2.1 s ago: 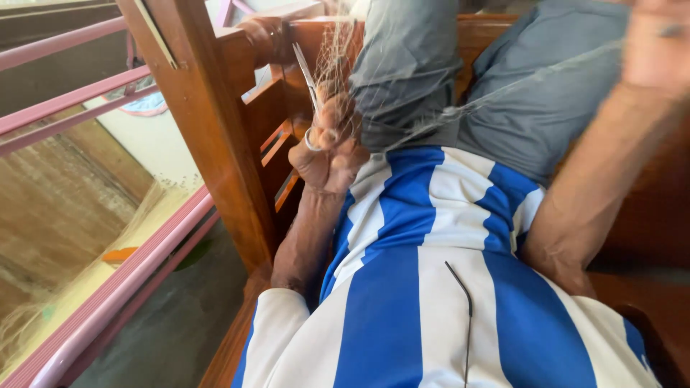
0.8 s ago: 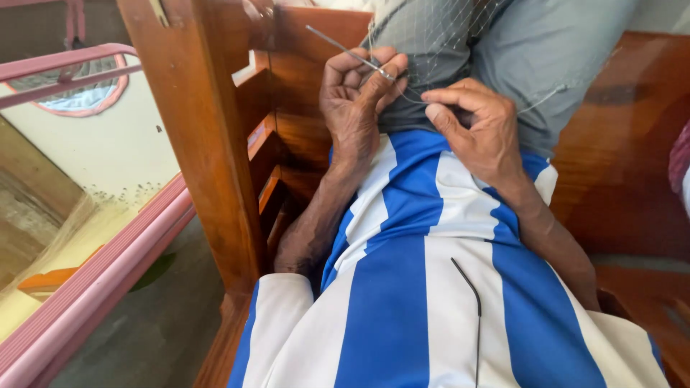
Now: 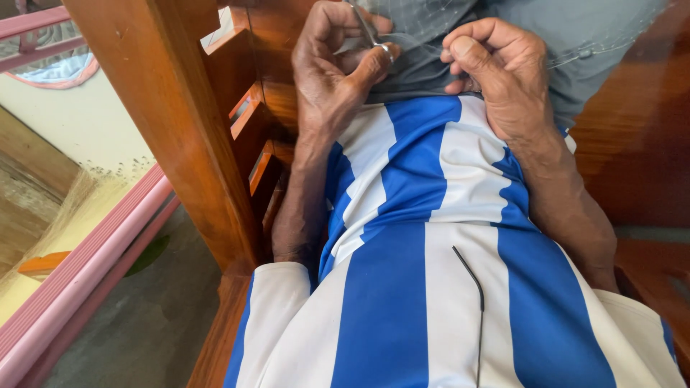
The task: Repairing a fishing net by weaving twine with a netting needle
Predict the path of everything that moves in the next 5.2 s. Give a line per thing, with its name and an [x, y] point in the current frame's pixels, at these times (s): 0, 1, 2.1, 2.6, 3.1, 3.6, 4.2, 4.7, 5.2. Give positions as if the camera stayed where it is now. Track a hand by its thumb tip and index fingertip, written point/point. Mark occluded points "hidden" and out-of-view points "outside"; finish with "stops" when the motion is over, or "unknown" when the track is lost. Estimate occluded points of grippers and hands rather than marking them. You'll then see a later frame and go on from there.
small metal scissors: [367, 27] [441, 73] [446, 73] [411, 56] [436, 71] stops
translucent fishing net: [431, 24] [467, 28] [465, 26] [458, 31] [454, 27] [446, 27] [440, 27] stops
left hand: [392, 48]/[364, 32] [432, 108]/[455, 79] [434, 116]/[458, 82] [418, 87]/[422, 55] [446, 112]/[449, 76] [446, 109]/[450, 80] [445, 108]/[449, 79] [445, 105]/[450, 75] [446, 103]/[451, 72]
right hand: [455, 40]/[446, 43] [463, 15]/[449, 27] [465, 18]/[455, 33] [469, 7]/[450, 19] [449, 10]/[442, 23] [448, 11]/[444, 28] [446, 12]/[443, 31] stops

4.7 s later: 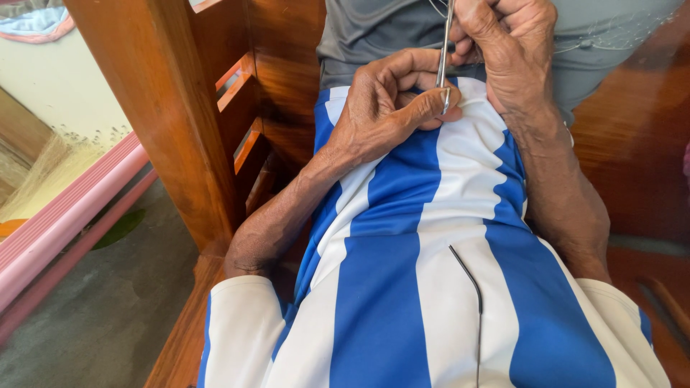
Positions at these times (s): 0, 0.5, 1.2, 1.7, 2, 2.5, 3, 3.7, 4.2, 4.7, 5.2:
small metal scissors: [443, 56] [443, 54] [441, 52] [445, 54] [399, 43] [405, 36] [400, 39] [404, 31] [402, 29] [400, 33] [394, 38]
translucent fishing net: [451, 11] [450, 10] [446, 11] [451, 9] [455, 8] [450, 15] [452, 41] [461, 41] [448, 36] [449, 38] [437, 43]
left hand: [451, 95]/[458, 64] [452, 93]/[459, 61] [447, 87]/[457, 55] [441, 92]/[456, 60] [379, 87]/[403, 59] [439, 38]/[432, 51] [429, 38]/[432, 54] [433, 34]/[429, 54] [432, 29]/[424, 54] [432, 27]/[418, 55] [424, 54]/[415, 65]
right hand: outside/[455, 26] outside/[456, 22] [451, 1]/[455, 32] outside/[456, 18] [474, 24]/outside [425, 61]/[475, 6] [451, 60]/[470, 38] [495, 26]/[498, 29] [462, 23]/[480, 45] [465, 29]/[465, 38] [447, 39]/[450, 64]

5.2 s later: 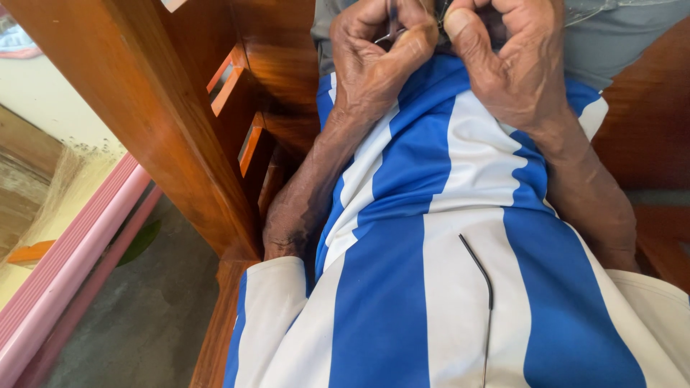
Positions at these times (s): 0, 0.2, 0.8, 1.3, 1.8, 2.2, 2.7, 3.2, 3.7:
small metal scissors: [391, 17] [372, 7] outside outside outside outside outside outside outside
translucent fishing net: [442, 15] [446, 16] outside outside outside outside outside outside outside
left hand: [429, 31]/[418, 46] outside/[394, 20] [420, 1]/outside outside outside outside [484, 38]/outside [464, 13]/outside outside
right hand: [454, 9]/[459, 37] [490, 21]/[483, 50] [456, 23]/outside outside [391, 34]/outside outside outside outside outside

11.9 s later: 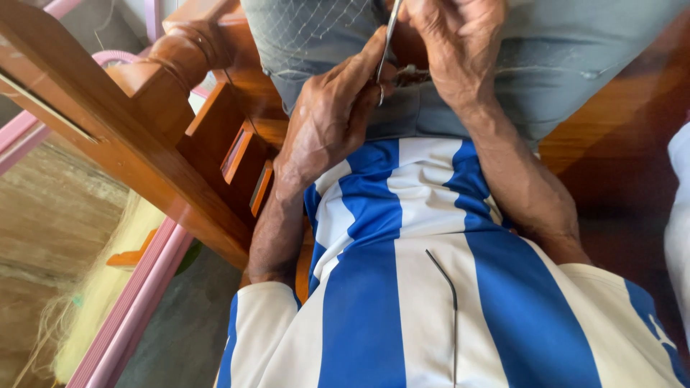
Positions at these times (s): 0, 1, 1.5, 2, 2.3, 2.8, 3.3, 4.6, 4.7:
small metal scissors: [386, 48] [280, 135] [280, 131] [284, 117] [310, 112] [307, 48] [241, 111] [230, 67] [281, 96]
translucent fishing net: hidden [394, 28] [381, 34] [373, 34] [394, 33] [402, 32] [406, 93] outside outside
left hand: [375, 84]/[382, 28] [288, 186]/[296, 145] [286, 176]/[292, 134] [295, 166]/[300, 124] [315, 163]/[327, 128] [332, 85]/[321, 41] [255, 152]/[254, 102] [269, 102]/[238, 59] [302, 128]/[282, 68]

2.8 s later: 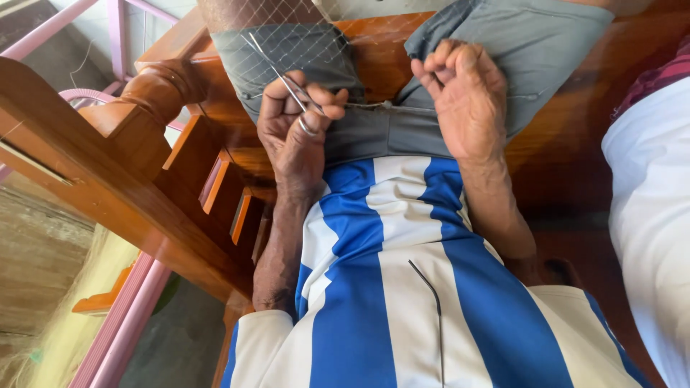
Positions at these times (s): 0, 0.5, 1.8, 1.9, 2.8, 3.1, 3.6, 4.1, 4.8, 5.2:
small metal scissors: [288, 86] [225, 145] [216, 107] [266, 130] [315, 128] [288, 130] [320, 80] [309, 107] [296, 117] [345, 187]
translucent fishing net: [372, 70] [380, 120] [371, 37] [374, 39] [403, 44] [373, 78] [381, 86] [354, 105] [353, 112] [360, 106]
left hand: [313, 118]/[300, 80] [240, 183]/[238, 136] [255, 136]/[223, 99] [288, 158]/[265, 105] [331, 161]/[327, 117] [314, 149]/[283, 110] [345, 114]/[303, 63] [329, 126]/[278, 76] [321, 131]/[276, 94] [353, 223]/[358, 179]
right hand: [466, 58]/[455, 76] [460, 144]/[467, 129] [372, 73]/[379, 26] [371, 72]/[378, 31] [364, 65]/[359, 58] [346, 107]/[342, 108] [344, 124]/[346, 127] [346, 118]/[343, 108] [365, 106]/[365, 117] [358, 119]/[364, 115]

